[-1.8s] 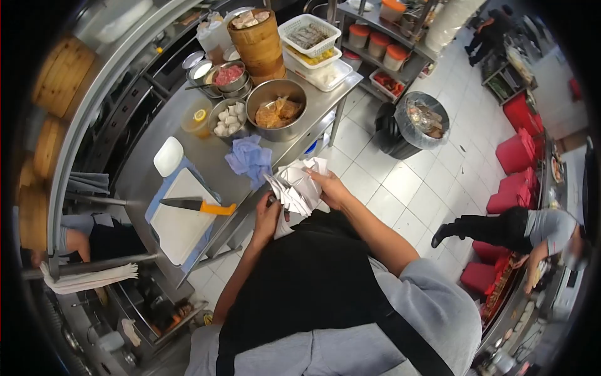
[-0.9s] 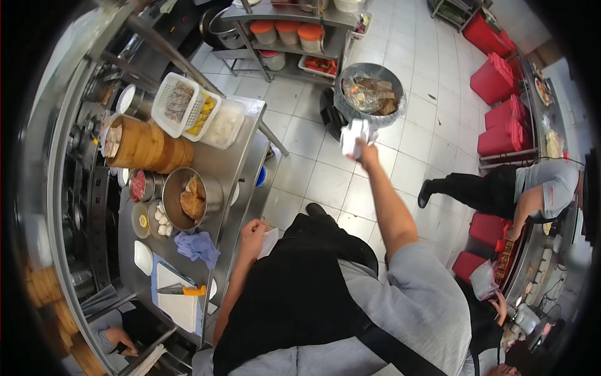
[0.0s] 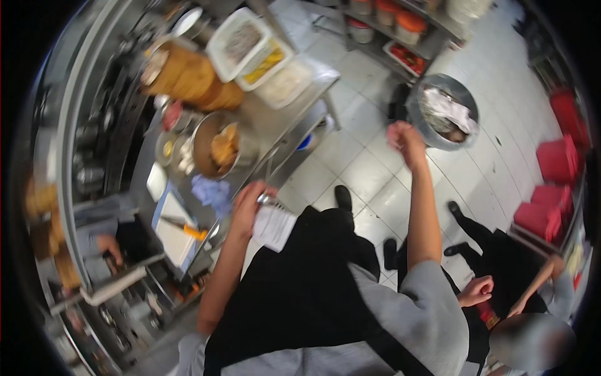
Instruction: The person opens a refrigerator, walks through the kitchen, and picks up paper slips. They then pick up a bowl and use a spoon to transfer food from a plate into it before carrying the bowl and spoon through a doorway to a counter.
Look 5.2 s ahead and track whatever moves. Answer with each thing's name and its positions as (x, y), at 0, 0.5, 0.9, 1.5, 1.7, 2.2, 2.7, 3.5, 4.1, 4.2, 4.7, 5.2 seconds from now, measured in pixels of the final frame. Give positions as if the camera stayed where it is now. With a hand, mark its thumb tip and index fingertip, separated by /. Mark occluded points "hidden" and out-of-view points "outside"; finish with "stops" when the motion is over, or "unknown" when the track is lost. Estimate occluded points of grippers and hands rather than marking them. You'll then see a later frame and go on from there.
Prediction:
single white paper slip: (273, 228) (276, 210) (235, 223) (354, 201) (363, 201) hidden hidden hidden hidden hidden hidden hidden
metal ticket spike: (268, 200) (252, 185) (234, 217) (245, 215) (265, 203) (291, 199) (283, 202) (128, 211) (66, 190) (75, 158) hidden hidden
left hand: (260, 183)/(266, 187) (228, 187)/(234, 186) (211, 221)/(214, 219) (234, 225)/(235, 223) (257, 218)/(258, 215) (292, 207)/(295, 206) (283, 206)/(285, 200) (94, 250)/(93, 245) (50, 224)/(52, 218) (56, 194)/(58, 192) (33, 207)/(28, 200) (49, 112)/(48, 102)
right hand: (405, 126)/(398, 125) (276, 204)/(278, 198) (240, 216)/(241, 199) (350, 193)/(360, 196) (373, 192)/(373, 190) (402, 203)/(398, 203) (406, 179)/(402, 186) (366, 210)/(366, 204) (310, 223)/(313, 219) (306, 245)/(309, 240) (338, 284)/(337, 287) (350, 289)/(353, 285)

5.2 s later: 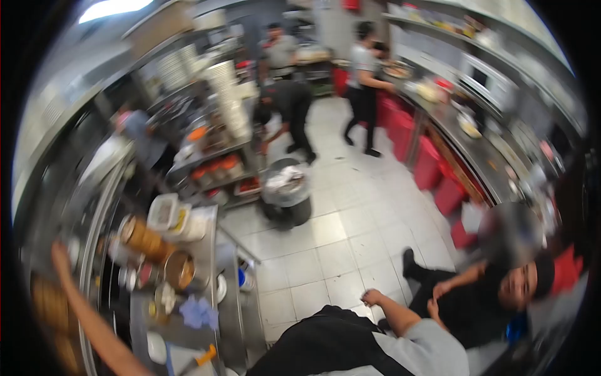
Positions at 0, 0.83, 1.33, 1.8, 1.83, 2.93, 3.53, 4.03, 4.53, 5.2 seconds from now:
left hand: (61, 239)/(58, 234) (72, 177)/(66, 170) (78, 183)/(78, 177) (80, 172)/(80, 169) (81, 172)/(80, 169) (112, 347)/(111, 324) outside outside (289, 352)/(286, 349) (177, 353)/(174, 348)
right hand: (365, 303)/(364, 300) (326, 318)/(332, 316) (358, 361)/(356, 354) (340, 334)/(340, 333) (340, 334)/(341, 333) (369, 345)/(371, 345) (367, 339)/(367, 340) (361, 336)/(362, 337) (366, 328)/(367, 325) (330, 322)/(332, 319)

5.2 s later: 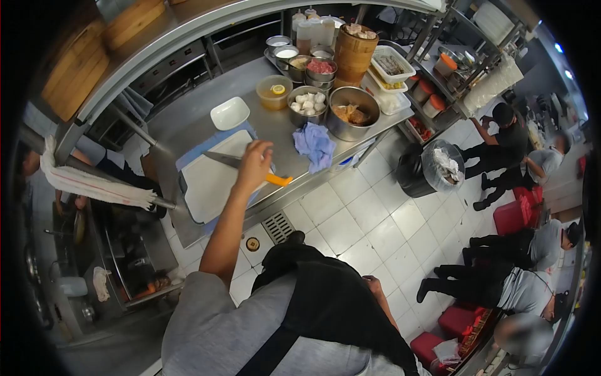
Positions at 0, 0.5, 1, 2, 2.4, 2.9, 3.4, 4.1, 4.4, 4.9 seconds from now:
left hand: (271, 150)/(273, 143) (303, 137)/(305, 129) (311, 142)/(310, 135) (237, 23)/outside (226, 27)/outside (231, 13)/outside (230, 14)/outside (225, 18)/(216, 1) (224, 16)/(216, 1) (227, 20)/outside
right hand: (362, 276)/(363, 275) (350, 289)/(352, 286) (351, 295)/(349, 297) (365, 295)/(365, 292) (369, 297)/(369, 296) (360, 284)/(360, 283) (357, 291)/(358, 291) (360, 288)/(362, 288) (360, 280)/(359, 280) (356, 296)/(357, 294)

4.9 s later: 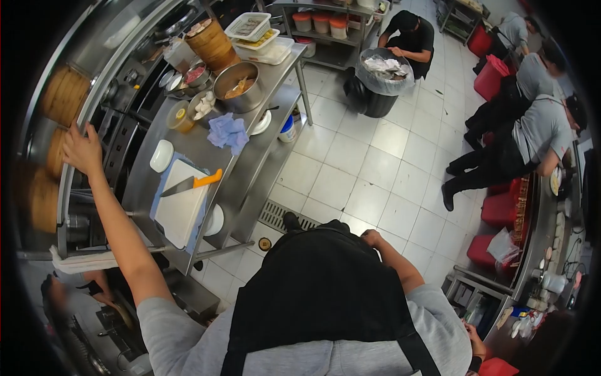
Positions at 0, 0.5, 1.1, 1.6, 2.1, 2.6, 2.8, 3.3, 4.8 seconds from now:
left hand: (87, 120)/(73, 117) (89, 124)/(73, 118) (92, 126)/(73, 117) (93, 128)/(73, 117) (91, 129)/(72, 119) (86, 127)/(71, 119) (83, 126)/(71, 120) (82, 125)/(71, 123) (256, 144)/(261, 146)
right hand: (359, 239)/(362, 237) (364, 236)/(364, 236) (367, 245)/(370, 242) (369, 238)/(370, 238) (371, 242)/(374, 241) (364, 231)/(366, 230) (361, 232)/(362, 230) (340, 216)/(342, 218) (317, 149)/(317, 149)

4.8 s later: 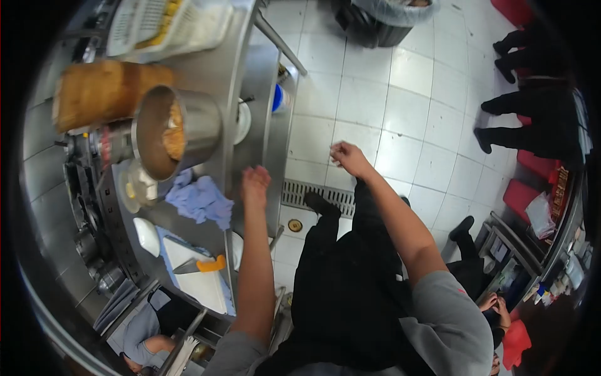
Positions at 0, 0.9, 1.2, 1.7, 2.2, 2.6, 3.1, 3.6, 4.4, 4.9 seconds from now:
small white square dish with food: (241, 122) (235, 120) (255, 108) (257, 91) (251, 93) (252, 93) (250, 98) (235, 118) stops
metal spoon: (246, 100) (247, 113) (268, 108) hidden hidden hidden (246, 98) (238, 115) stops
round white plate: hidden hidden (234, 119) (234, 119) (238, 123) (243, 131) (245, 144) (246, 148) (269, 162) (259, 186)
round white bowl of stir-fried food: hidden hidden hidden hidden hidden hidden hidden hidden (273, 143) (299, 158)
left hand: (243, 169)/(251, 165) (236, 137)/(237, 133) (257, 125)/(253, 123) (239, 136)/(249, 138) (237, 140)/(234, 136) (242, 152)/(240, 146) (246, 167)/(241, 160) (247, 171)/(243, 165) (264, 186)/(262, 177) (255, 211)/(249, 202)
right hand: (333, 150)/(332, 147) (246, 113)/(248, 104) (269, 108)/(272, 96) (272, 78)/(273, 74) (261, 79)/(263, 80) (270, 85)/(270, 87) (259, 90)/(266, 83) (252, 120)/(253, 118) (284, 140)/(282, 139) (312, 139)/(308, 136)

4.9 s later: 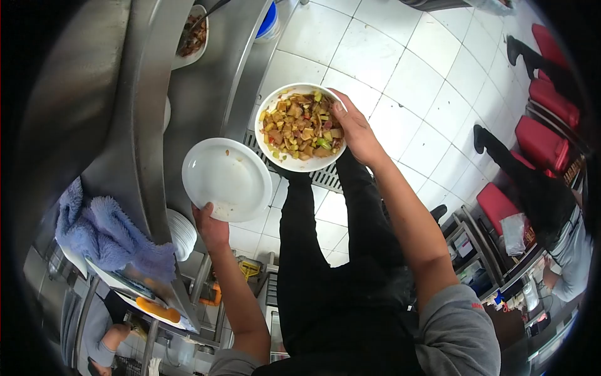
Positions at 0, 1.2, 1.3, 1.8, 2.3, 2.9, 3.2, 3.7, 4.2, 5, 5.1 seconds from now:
metal spoon: (205, 16) hidden hidden hidden (404, 76) hidden hidden hidden hidden hidden hidden
round white plate: (226, 180) (252, 172) (248, 175) (246, 193) (276, 238) hidden hidden hidden hidden hidden hidden
round white bowl of stir-fried food: (301, 127) (262, 194) (256, 198) (259, 218) (275, 235) (529, 311) hidden hidden hidden hidden hidden
left hand: (212, 203)/(201, 183) (220, 187)/(234, 168) (215, 191)/(229, 173) (216, 211)/(230, 197) (219, 217)/(242, 201) unknown
right hand: (337, 100)/(324, 90) (274, 166)/(278, 146) (262, 154)/(269, 140) (201, 8)/(202, 5) (460, 79)/(435, 78) unknown

